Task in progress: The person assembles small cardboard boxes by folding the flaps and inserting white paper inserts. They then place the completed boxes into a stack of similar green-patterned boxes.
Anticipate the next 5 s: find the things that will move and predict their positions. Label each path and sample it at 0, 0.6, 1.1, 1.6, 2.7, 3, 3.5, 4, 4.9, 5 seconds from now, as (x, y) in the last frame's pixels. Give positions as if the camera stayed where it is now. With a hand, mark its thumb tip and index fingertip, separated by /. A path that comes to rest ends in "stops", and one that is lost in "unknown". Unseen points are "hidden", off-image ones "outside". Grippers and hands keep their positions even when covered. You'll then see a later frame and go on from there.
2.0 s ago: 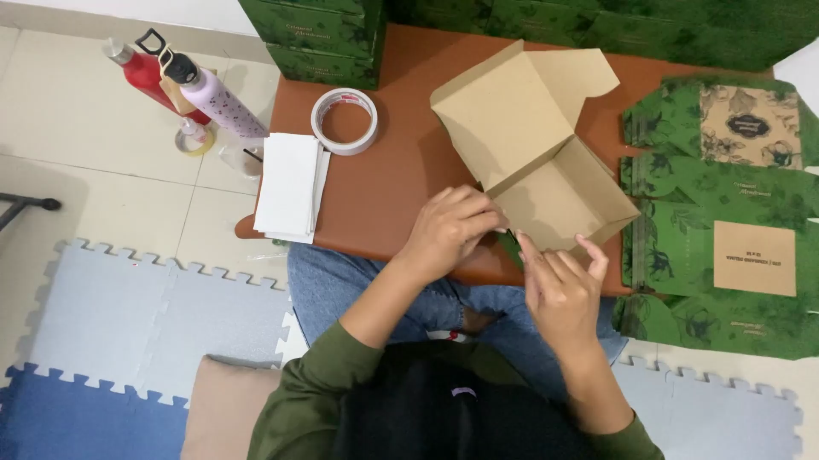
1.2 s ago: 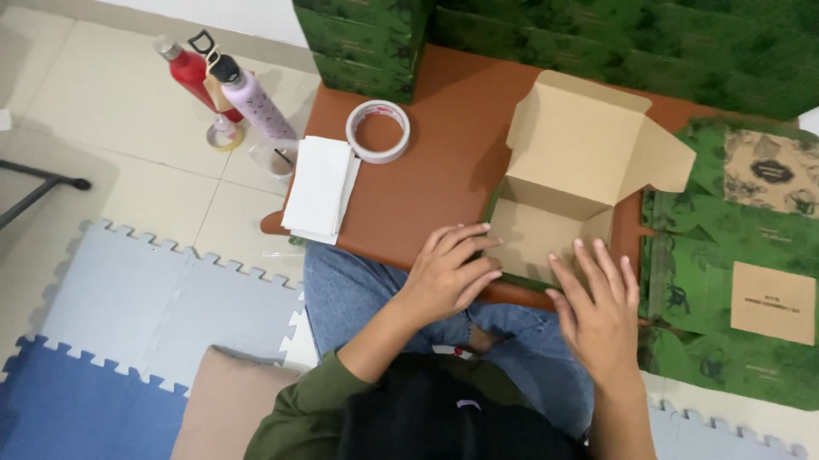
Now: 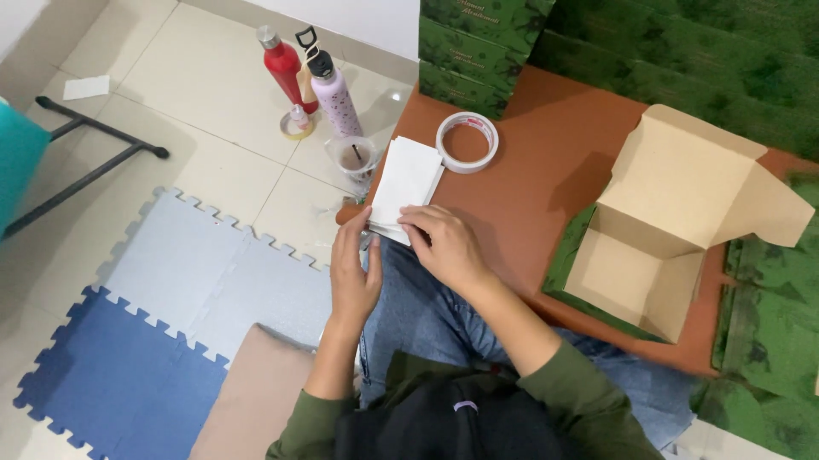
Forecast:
green patterned cardboard box: (653, 236) (653, 236) (653, 236) (648, 227) (690, 244) (674, 269) (663, 279) (652, 276) (648, 273) (644, 272)
white paper insert: (406, 183) (525, 299) (668, 271) (627, 267) (653, 273) (653, 273) hidden hidden hidden hidden
left hand: (374, 238)/(371, 208) (477, 293)/(475, 291) (618, 252)/(665, 233) (586, 244)/(590, 248) (648, 175)/(664, 117) (601, 213)/(610, 195) (575, 277)/(612, 217) (559, 266)/(604, 213) (566, 265)/(578, 201) (564, 270)/(582, 208)
right hand: (406, 223)/(399, 220) (601, 323)/(609, 316) (701, 287)/(691, 283) (654, 258)/(656, 279) outside (778, 286)/(791, 265) (699, 336)/(724, 286) (694, 343)/(708, 282) (690, 338)/(711, 278) (687, 339)/(711, 278)

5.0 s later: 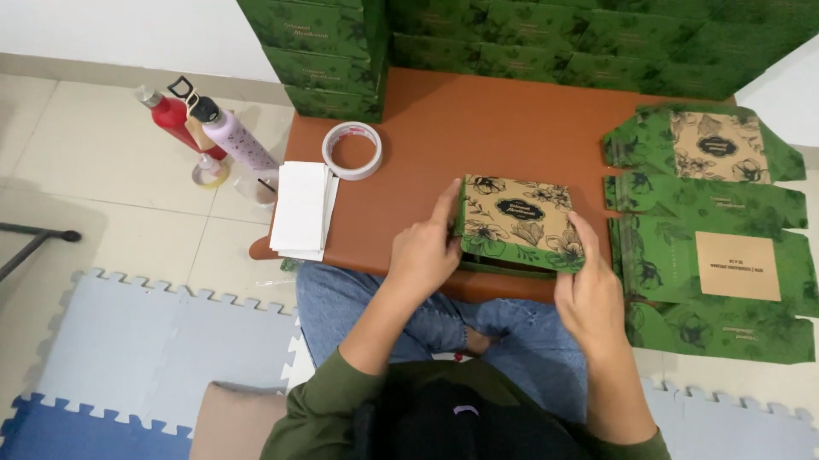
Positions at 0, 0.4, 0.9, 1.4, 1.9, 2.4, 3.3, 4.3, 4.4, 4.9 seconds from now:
green patterned cardboard box: (517, 224) (521, 225) (531, 221) (529, 221) (518, 223) (484, 153) outside hidden hidden hidden
left hand: (456, 241)/(454, 182) (457, 262)/(481, 230) (483, 259)/(479, 244) (480, 258)/(477, 253) (470, 260)/(461, 259) (404, 209)/(412, 192) outside (505, 279)/(508, 238) (510, 276)/(511, 234) (654, 310)/(674, 252)
right hand: (569, 273)/(572, 213) (577, 277)/(574, 241) (573, 268)/(573, 263) (573, 269)/(570, 264) (558, 275)/(559, 270) (521, 233)/(530, 209) outside (505, 288)/(519, 243) (534, 313)/(539, 266) (663, 357)/(680, 327)

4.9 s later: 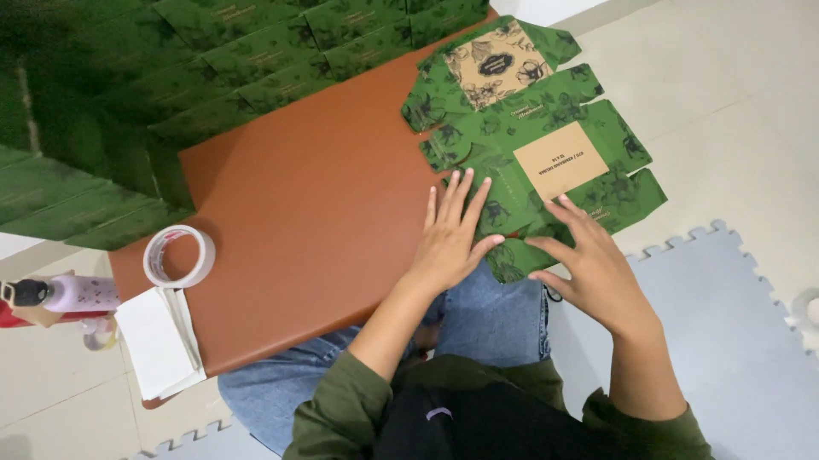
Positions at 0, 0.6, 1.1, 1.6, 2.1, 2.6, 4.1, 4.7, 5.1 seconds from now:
green patterned flat box blank: (535, 147) (535, 147) (535, 145) (533, 96) (457, 103) (345, 224) (327, 192) (330, 193) (331, 198)
left hand: (503, 239)/(488, 181) (502, 236)/(486, 183) (508, 246)/(486, 182) (500, 246)/(455, 171) (408, 355)/(358, 310) (316, 360)/(323, 348) (279, 289)/(273, 298) (284, 281)/(253, 266) (294, 288)/(284, 270)
right hand: (529, 276)/(526, 244) (527, 286)/(521, 239) (538, 277)/(531, 234) (658, 175)/(624, 150) (566, 163)/(561, 169) (424, 308)/(445, 276) (350, 258)/(349, 247) (306, 291)/(291, 248) (363, 298)/(347, 232)

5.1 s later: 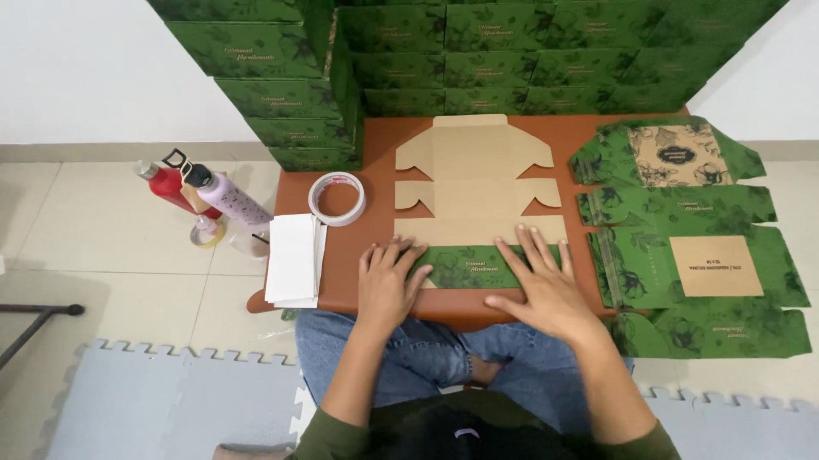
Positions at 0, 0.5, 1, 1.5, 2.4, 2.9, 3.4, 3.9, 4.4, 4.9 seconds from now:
green patterned flat box blank: (476, 207) (476, 269) (476, 259) (481, 252) (477, 253) (519, 254) (472, 286) (467, 280) (482, 193) (485, 195)
left hand: (431, 268)/(425, 249) (386, 313)/(396, 310) (469, 288)/(448, 246) (462, 273)/(466, 237) (484, 281)/(516, 252) (449, 264)/(472, 262) (435, 327)/(449, 314) (446, 330)/(456, 317) (505, 276)/(500, 235) (461, 273)/(462, 269)
right hand: (485, 304)/(495, 241) (552, 355)/(538, 332) (510, 301)/(525, 259) (522, 282)/(548, 240) (527, 279)/(539, 256) (605, 229)/(609, 221) (493, 316)/(496, 270) (472, 303)/(471, 241) (500, 130)/(505, 75) (561, 269)/(544, 262)

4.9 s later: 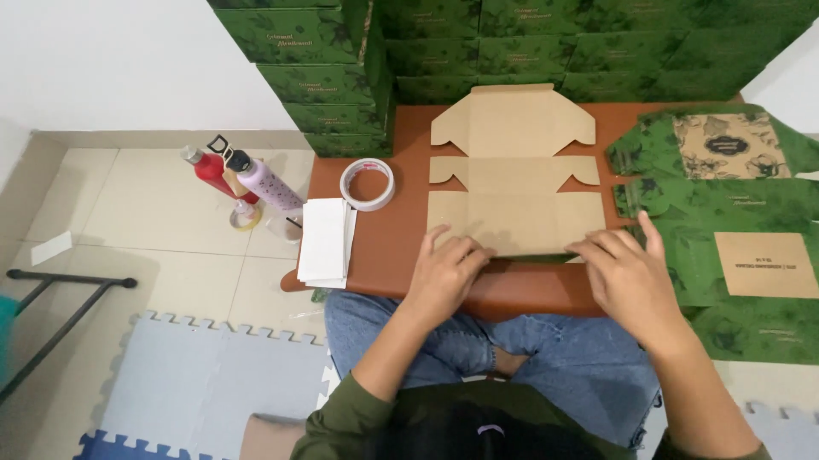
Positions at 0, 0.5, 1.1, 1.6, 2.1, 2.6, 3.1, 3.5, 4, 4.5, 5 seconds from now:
green patterned flat box blank: (514, 181) (523, 200) (521, 199) (515, 197) (513, 199) (522, 196) (523, 200) stops
left hand: (487, 259)/(488, 255) (484, 299)/(493, 296) (491, 285)/(484, 274) (495, 281)/(479, 270) (494, 279)/(464, 262) (497, 279)/(495, 246) (501, 203)/(476, 173) (502, 207)/(481, 167) (497, 183)/(481, 163) (497, 179)/(490, 141) (502, 146)/(503, 117)
right hand: (591, 260)/(573, 251) (573, 307)/(577, 283) (557, 292)/(578, 270) (560, 290)/(554, 261) (554, 229)/(542, 200) (556, 226)/(546, 201) (557, 223)/(545, 196) (558, 185)/(547, 165) (556, 187)/(550, 158) (555, 176)/(544, 145) (550, 148)/(537, 120)

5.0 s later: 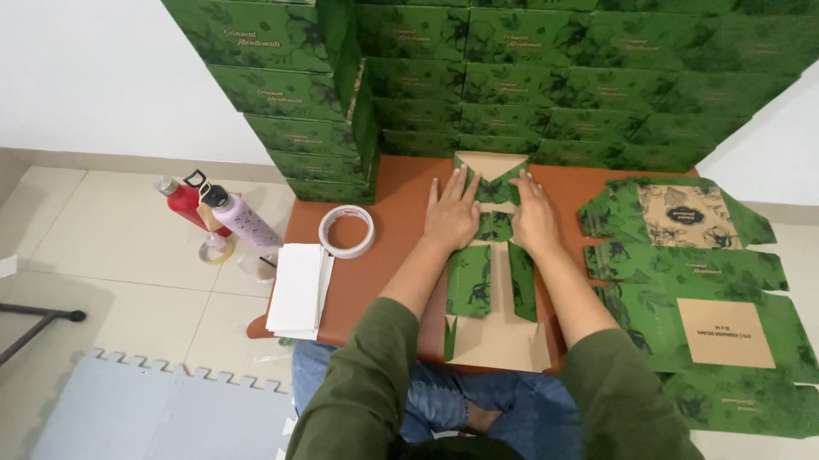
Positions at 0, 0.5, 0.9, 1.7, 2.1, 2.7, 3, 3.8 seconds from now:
green patterned flat box blank: (494, 258) (498, 282) (504, 319) (466, 338) (469, 318) (463, 303) (461, 300) (483, 323)
left hand: (478, 204)/(479, 176) (472, 228)/(465, 201) (424, 217)/(427, 190) (329, 317)/(330, 290) (323, 305)/(320, 277) (485, 344)/(485, 350) (495, 349)/(492, 352) (525, 386)/(523, 394)
right hand: (523, 207)/(511, 181) (510, 218)/(499, 199) (494, 247)/(478, 235) (613, 429)/(598, 340) (589, 400)/(581, 391) (597, 379)/(590, 368) (568, 364)/(565, 361) (614, 366)/(588, 354)

